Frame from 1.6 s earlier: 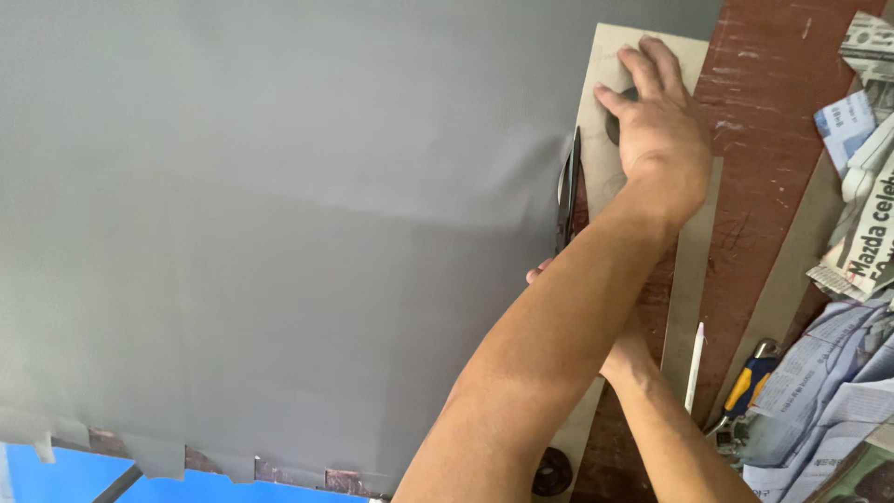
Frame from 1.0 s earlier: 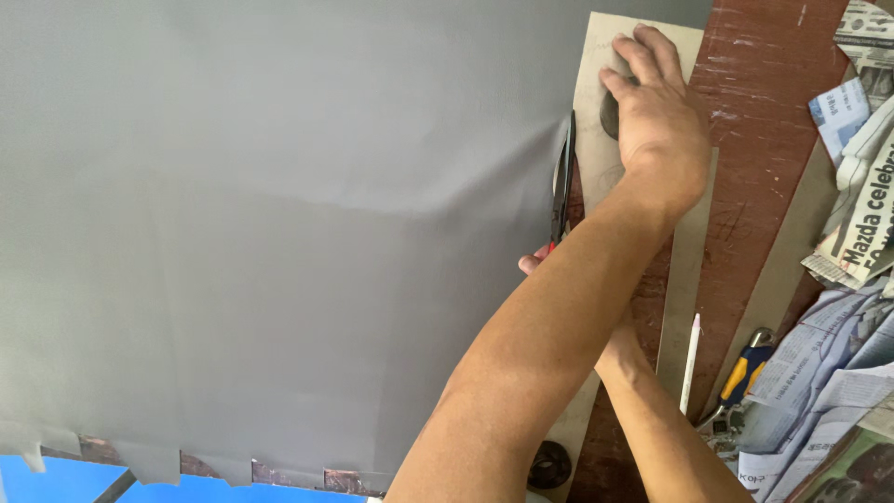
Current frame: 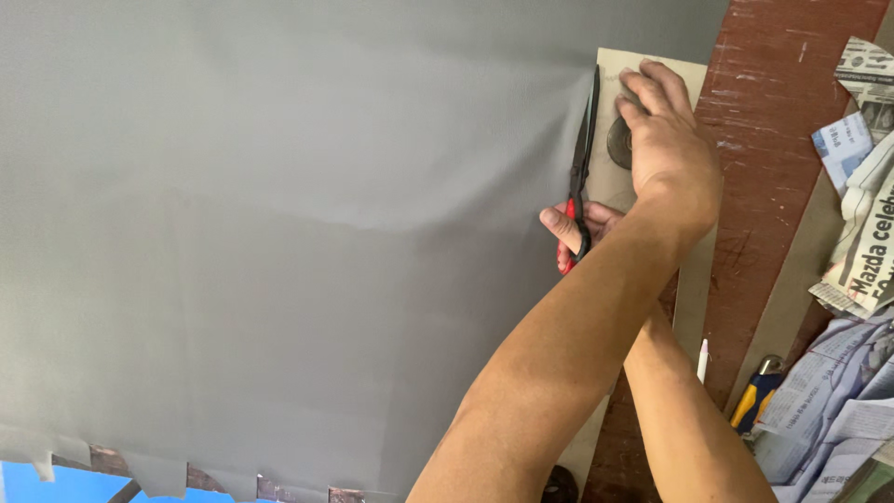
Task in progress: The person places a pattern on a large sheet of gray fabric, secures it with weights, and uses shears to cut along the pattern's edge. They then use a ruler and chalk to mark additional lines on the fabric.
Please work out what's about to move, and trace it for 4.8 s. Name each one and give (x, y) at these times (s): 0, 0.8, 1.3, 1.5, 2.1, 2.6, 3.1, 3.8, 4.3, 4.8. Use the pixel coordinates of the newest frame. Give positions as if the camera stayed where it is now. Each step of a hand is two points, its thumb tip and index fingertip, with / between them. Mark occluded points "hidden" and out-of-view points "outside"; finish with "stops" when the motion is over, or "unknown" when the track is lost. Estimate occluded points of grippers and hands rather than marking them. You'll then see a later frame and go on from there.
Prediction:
black shears with red handle: (580, 173) (863, 356) (831, 90) (780, 109) (755, 115) (740, 113) (713, 103) (700, 89) (777, 74) (810, 60)
gray metal disc weight: (620, 142) (620, 142) (620, 142) (620, 142) (620, 142) (620, 142) (620, 142) (620, 142) (620, 142) (733, 210)
flat rectangular metal plate: hidden (621, 319) (621, 319) (621, 319) (621, 319) (621, 319) (621, 319) (621, 319) (621, 319) (660, 329)
left hand: (674, 176)/(654, 113) (619, 165)/(654, 71) (663, 160)/(652, 106) (660, 166)/(648, 114) (653, 166)/(642, 117) (654, 170)/(634, 127) (656, 167)/(630, 135) (659, 165)/(626, 136) (617, 157)/(620, 114) (726, 208)/(705, 182)
right hand: (540, 211)/(552, 225) (781, 367)/(791, 358) (857, 163)/(840, 119) (836, 167)/(803, 133) (808, 173)/(780, 139) (794, 175)/(773, 141) (757, 167)/(739, 130) (745, 149)/(737, 101) (785, 155)/(829, 45) (583, 340)/(596, 298)

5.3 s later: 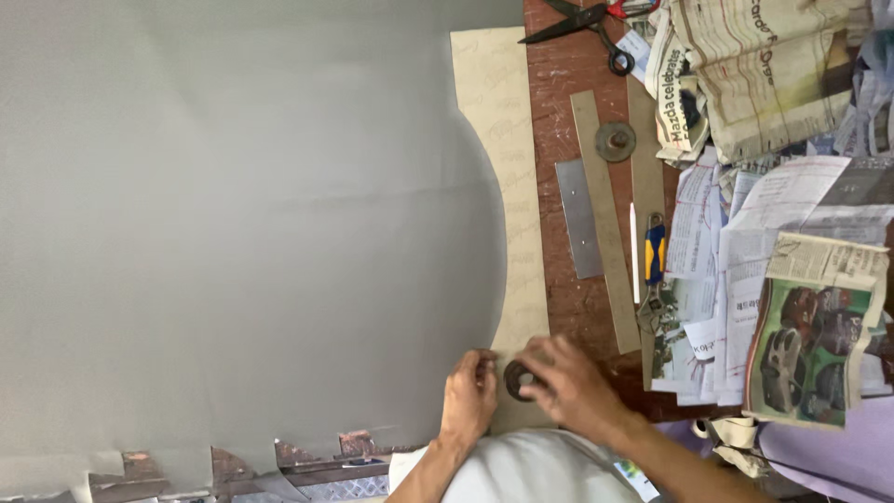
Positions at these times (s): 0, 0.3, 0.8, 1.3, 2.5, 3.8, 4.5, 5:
black ring weight: (524, 379) (540, 373) (604, 377) stops
white marking pencil: (634, 253) (634, 253) (634, 253) (639, 243) (627, 230) (655, 289) (651, 326) (551, 358)
beige and gray fabric pattern pieces: (522, 224) (526, 221) (530, 221) (528, 238) (503, 249) (545, 243) (188, 135) (300, 224)
left hand: (491, 359)/(492, 354) (510, 363)/(512, 356) (557, 376)/(530, 357) (496, 355)/(486, 360) (522, 365)/(520, 354) (509, 288)/(505, 260) outside (385, 273)/(320, 250)
right hand: (525, 385)/(520, 349) (530, 393)/(529, 357) (591, 381)/(602, 348) (631, 274)/(637, 255) (640, 242)/(631, 222) (639, 285)/(659, 251) (621, 301)/(617, 289) (551, 342)/(549, 329)

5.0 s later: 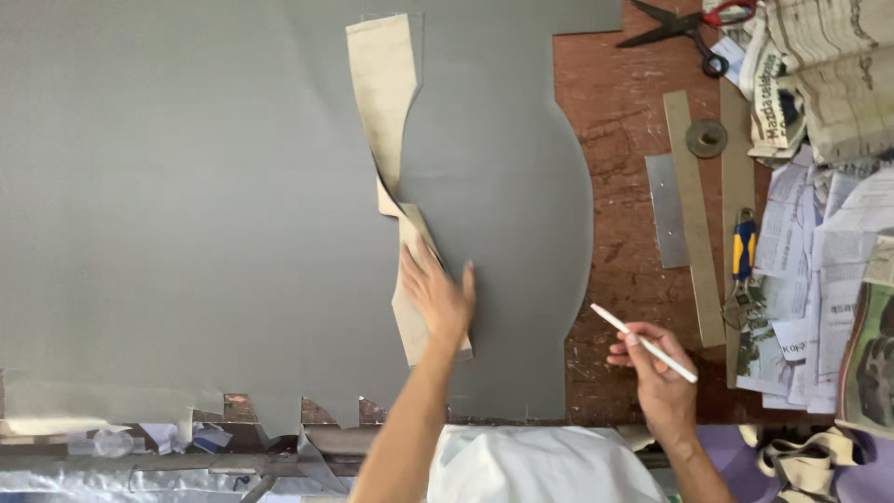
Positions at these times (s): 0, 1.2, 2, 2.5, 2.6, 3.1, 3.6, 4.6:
white marking pencil: (644, 342) (564, 340) (528, 359) (433, 376) (434, 389) (459, 387) (445, 357) (464, 351)
beige and gray fabric pattern pieces: (400, 207) (438, 228) (425, 232) (431, 239) (432, 241) (429, 237) (431, 240) (421, 215)
left hand: (464, 263)/(410, 235) (494, 292)/(476, 302) (392, 339)/(376, 299) (394, 377)/(402, 319) (394, 377)/(403, 318) (395, 378)/(404, 318) (395, 378)/(402, 314) (401, 345)/(395, 301)
right hand: (631, 338)/(628, 326) (553, 333)/(547, 321) (496, 352)/(501, 344) (411, 377)/(404, 366) (414, 380)/(407, 370) (435, 379)/(429, 369) (426, 354)/(425, 346) (445, 353)/(445, 348)

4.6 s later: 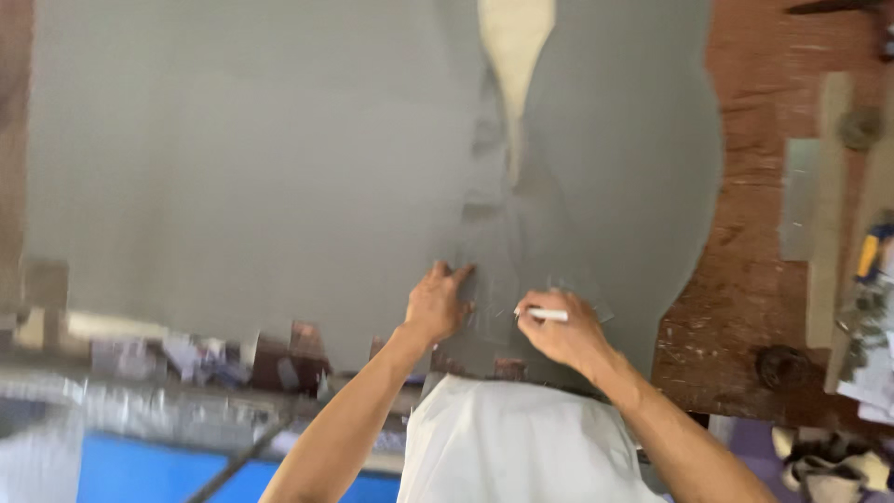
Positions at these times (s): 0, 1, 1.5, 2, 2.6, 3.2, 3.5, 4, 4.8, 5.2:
white marking pencil: (543, 314) (716, 365) outside outside (876, 347) outside (860, 170) (782, 273) (655, 348) (648, 355)
beige and gray fabric pattern pieces: (514, 168) (574, 203) (788, 492) outside hidden hidden hidden hidden hidden hidden
newspaper pattern strip: outside outside outside outside outside outside (878, 96) (704, 277) (637, 233) (642, 222)
left hand: (469, 299)/(470, 254) (521, 191)/(497, 167) (590, 311)/(605, 271) (536, 302)/(542, 278) (536, 322)/(524, 269) (551, 335)/(533, 300) (580, 327)/(566, 293) (716, 307)/(697, 278) (664, 123)/(648, 96) (680, 91)/(691, 55)
right hand: (522, 312)/(522, 308) (681, 349)/(706, 312) outside outside (842, 325)/(824, 323) (855, 152)/(881, 124) (826, 168)/(834, 158) (735, 268)/(738, 244) (633, 327)/(630, 314) (615, 337)/(635, 341)

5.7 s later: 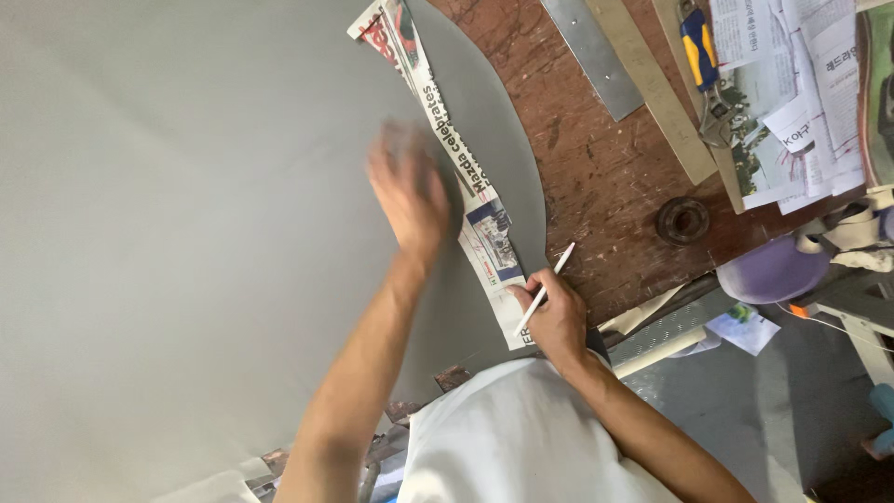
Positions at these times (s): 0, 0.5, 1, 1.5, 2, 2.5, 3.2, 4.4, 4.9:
flat rectangular metal plate: (594, 53) (594, 53) (594, 53) (594, 53) (594, 53) (594, 53) (584, 48) (495, 239) (492, 246)
white marking pencil: (545, 288) (573, 299) (574, 289) (575, 287) (576, 285) (703, 145) (640, 52) (555, 233) (556, 236)
newspaper pattern strip: (471, 179) (478, 185) (472, 180) (469, 171) (471, 173) (465, 163) (470, 162) stops
left hand: (431, 163)/(419, 126) (519, 269)/(507, 217) (520, 290)/(497, 203) (518, 283)/(500, 207) (529, 305)/(502, 239) (522, 307)/(494, 229) (528, 309)/(481, 218) (529, 306)/(471, 210) (528, 308)/(470, 210)
right hand: (508, 289)/(532, 287) (539, 307)/(559, 301) (537, 298)/(564, 293) (539, 305)/(566, 294) (541, 300)/(566, 290) (655, 149)/(667, 142) (599, 77)/(623, 36) (526, 255)/(533, 233) (526, 260)/(529, 235)

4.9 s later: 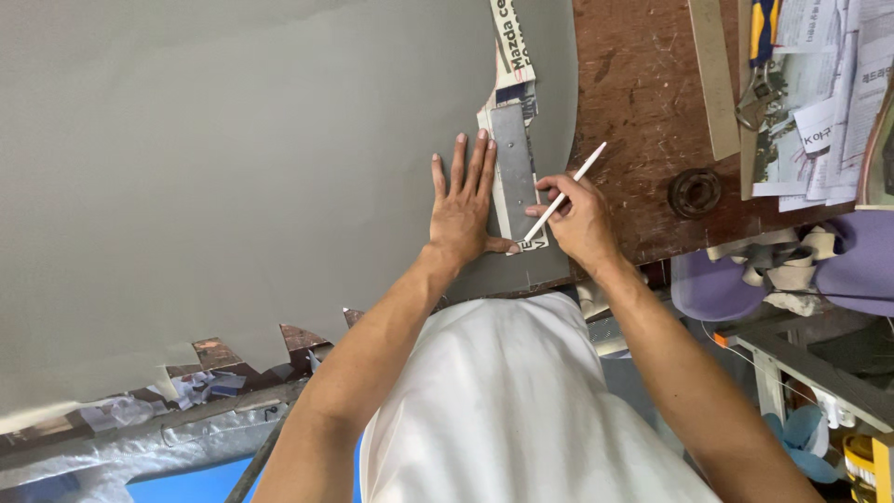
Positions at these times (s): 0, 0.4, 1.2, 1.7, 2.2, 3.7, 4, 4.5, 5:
flat rectangular metal plate: (514, 170) (512, 171) (514, 174) (514, 181) (514, 185) (507, 173) (506, 176) (505, 177) (508, 193)
white marking pencil: (564, 193) (558, 200) (560, 199) (560, 208) (560, 211) (549, 217) (548, 218) (553, 220) (654, 218)
newspaper pattern strip: (514, 73) (512, 71) (508, 48) (509, 69) (507, 75) (509, 77) (509, 75) (504, 75) (496, 54)
left hand: (514, 261)/(487, 143) (517, 261)/(489, 145) (498, 108)/(518, 61) (524, 21)/outside (514, 92)/outside (503, 236)/(477, 133) (501, 236)/(476, 135) (505, 233)/(475, 133) (490, 113)/(505, 68)
right hand: (527, 210)/(538, 185) (532, 213)/(529, 180) (531, 219)/(536, 185) (527, 227)/(536, 193) (532, 231)/(533, 194) (506, 223)/(533, 212) (504, 222)/(533, 215) (511, 222)/(538, 218) (613, 209)/(632, 221)

